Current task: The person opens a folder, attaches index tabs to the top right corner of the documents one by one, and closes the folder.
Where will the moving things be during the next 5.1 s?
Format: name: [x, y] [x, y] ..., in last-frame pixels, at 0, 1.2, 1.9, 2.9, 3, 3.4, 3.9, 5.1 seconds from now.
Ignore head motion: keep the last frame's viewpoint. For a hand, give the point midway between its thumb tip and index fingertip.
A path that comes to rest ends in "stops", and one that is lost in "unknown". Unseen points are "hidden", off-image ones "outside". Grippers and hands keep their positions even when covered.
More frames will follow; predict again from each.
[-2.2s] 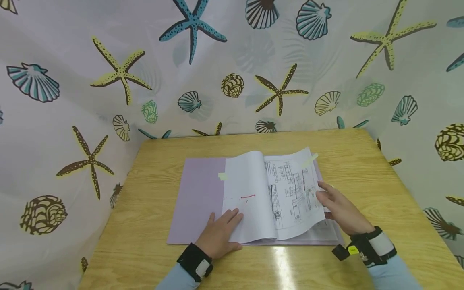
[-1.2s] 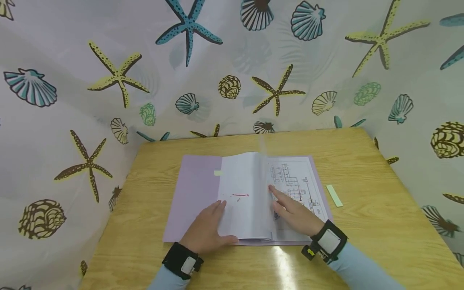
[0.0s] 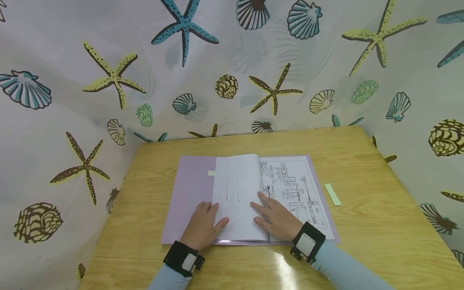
pale green index tab pad: [333, 194] [333, 194] [333, 194] [332, 191] [331, 190] [301, 189] [267, 212] [251, 212]
left hand: [225, 208] [225, 207] [223, 201] [223, 201] [223, 201] [230, 203] [249, 208] [251, 208]
right hand: [253, 208] [287, 189] [331, 194] [331, 200] [330, 197] [303, 194] [271, 213] [256, 207]

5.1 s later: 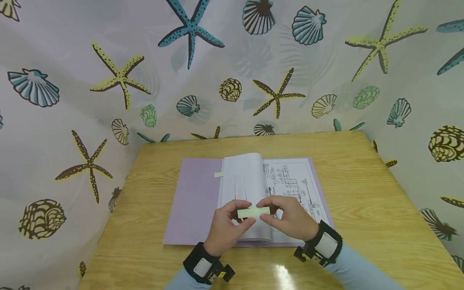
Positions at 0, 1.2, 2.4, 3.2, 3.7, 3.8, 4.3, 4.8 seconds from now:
pale green index tab pad: [254, 213] [251, 212] [258, 206] [263, 198] [294, 184] [305, 183] [330, 186] [334, 195]
left hand: [254, 209] [253, 207] [254, 216] [251, 218] [247, 218] stops
right hand: [259, 209] [260, 206] [259, 203] [271, 192] [300, 179] [309, 178] [332, 184] [332, 198]

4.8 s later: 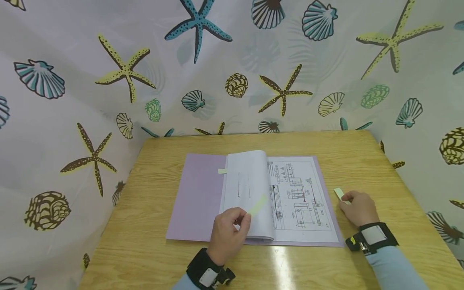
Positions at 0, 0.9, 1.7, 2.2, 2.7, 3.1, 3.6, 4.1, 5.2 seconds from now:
single pale green index tab: [258, 204] [257, 204] [262, 206] [261, 206] [265, 213] [269, 213] [299, 187] [315, 172] [310, 172]
left hand: [250, 215] [248, 215] [255, 214] [261, 214] [262, 209] [264, 211] [269, 213] [281, 231] [280, 241]
right hand: [337, 198] [334, 196] [259, 210] [259, 211] [266, 210] [264, 209] [292, 183] [311, 169] [305, 169]

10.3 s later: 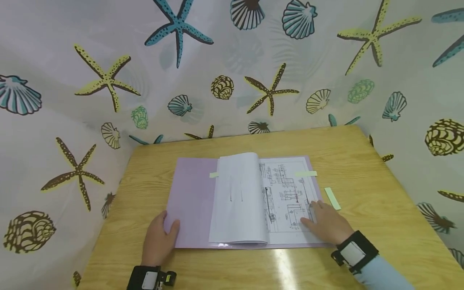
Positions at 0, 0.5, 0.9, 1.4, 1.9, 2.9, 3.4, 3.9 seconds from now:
purple folder: [249, 201] [248, 201] [246, 200] [236, 200] [225, 199] [242, 194] [252, 189] [253, 197]
printed paper sheet: [239, 198] [239, 198] [238, 197] [229, 197] [219, 196] [256, 189] [262, 230] hidden
left hand: [175, 211] [177, 209] [174, 206] [162, 198] [153, 195] [213, 199] [234, 205] [248, 216]
right hand: [303, 208] [297, 213] [297, 213] [289, 213] [281, 212] [276, 210] [286, 199] [291, 196]

